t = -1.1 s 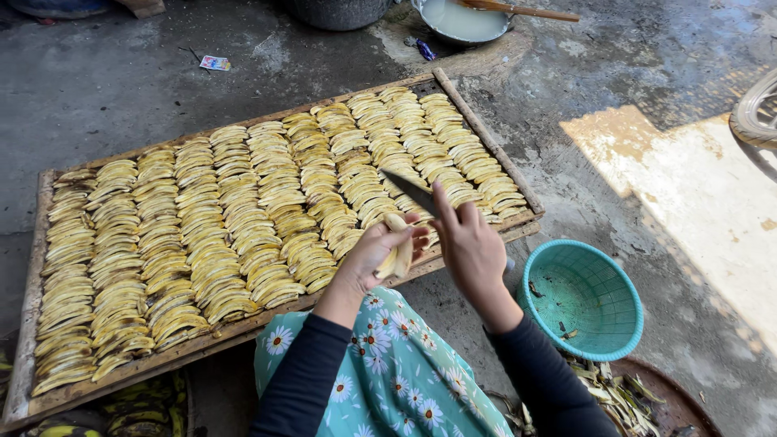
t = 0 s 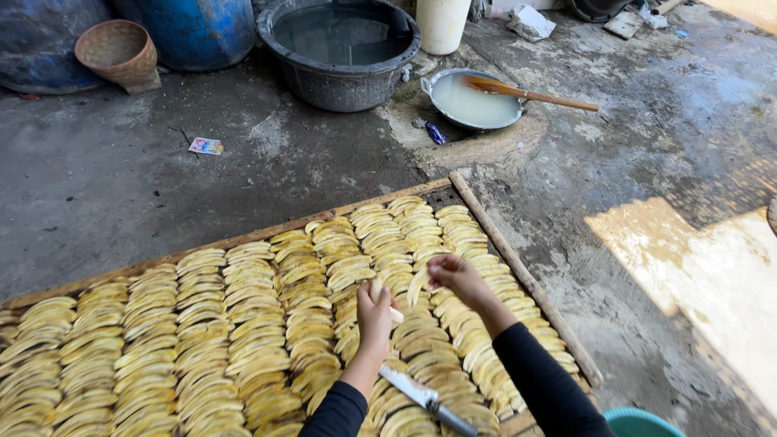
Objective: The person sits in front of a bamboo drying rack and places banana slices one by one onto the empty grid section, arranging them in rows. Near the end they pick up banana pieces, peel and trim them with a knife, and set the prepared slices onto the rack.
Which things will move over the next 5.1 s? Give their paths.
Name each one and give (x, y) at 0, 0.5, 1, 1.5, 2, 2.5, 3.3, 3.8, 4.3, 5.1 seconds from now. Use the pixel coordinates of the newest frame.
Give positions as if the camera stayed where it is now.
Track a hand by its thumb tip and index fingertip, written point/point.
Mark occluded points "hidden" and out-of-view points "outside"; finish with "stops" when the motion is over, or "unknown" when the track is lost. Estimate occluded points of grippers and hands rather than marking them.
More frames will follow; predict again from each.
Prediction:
pale banana slice: (416, 284) (448, 200) (446, 208) (446, 209) (446, 209) (446, 209) hidden hidden hidden hidden
pale banana slice: (386, 303) (356, 295) (361, 291) (383, 251) (439, 197) (439, 201) hidden hidden hidden hidden
left hand: (388, 285)/(382, 283) (355, 273)/(356, 277) (355, 271)/(361, 271) (374, 260)/(351, 254) (329, 243)/(297, 239) (330, 248)/(301, 241) outside outside outside outside
right hand: (431, 264)/(428, 262) (456, 192)/(450, 182) (462, 209)/(442, 190) (400, 245)/(392, 240) (444, 187)/(438, 184) (450, 209)/(433, 195) (489, 427)/(489, 402) unknown

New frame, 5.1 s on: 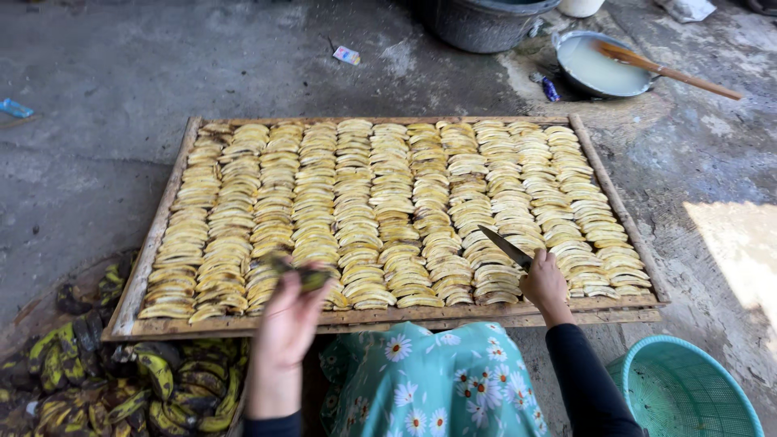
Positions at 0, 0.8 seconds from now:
kitchen knife with dark handle: (514, 252) (560, 327)
unpeeled green-black banana: (295, 272) (545, 305)
left hand: (289, 277)/(297, 265) (538, 298)/(538, 290)
right hand: (524, 272)/(537, 252) (559, 352)/(592, 313)

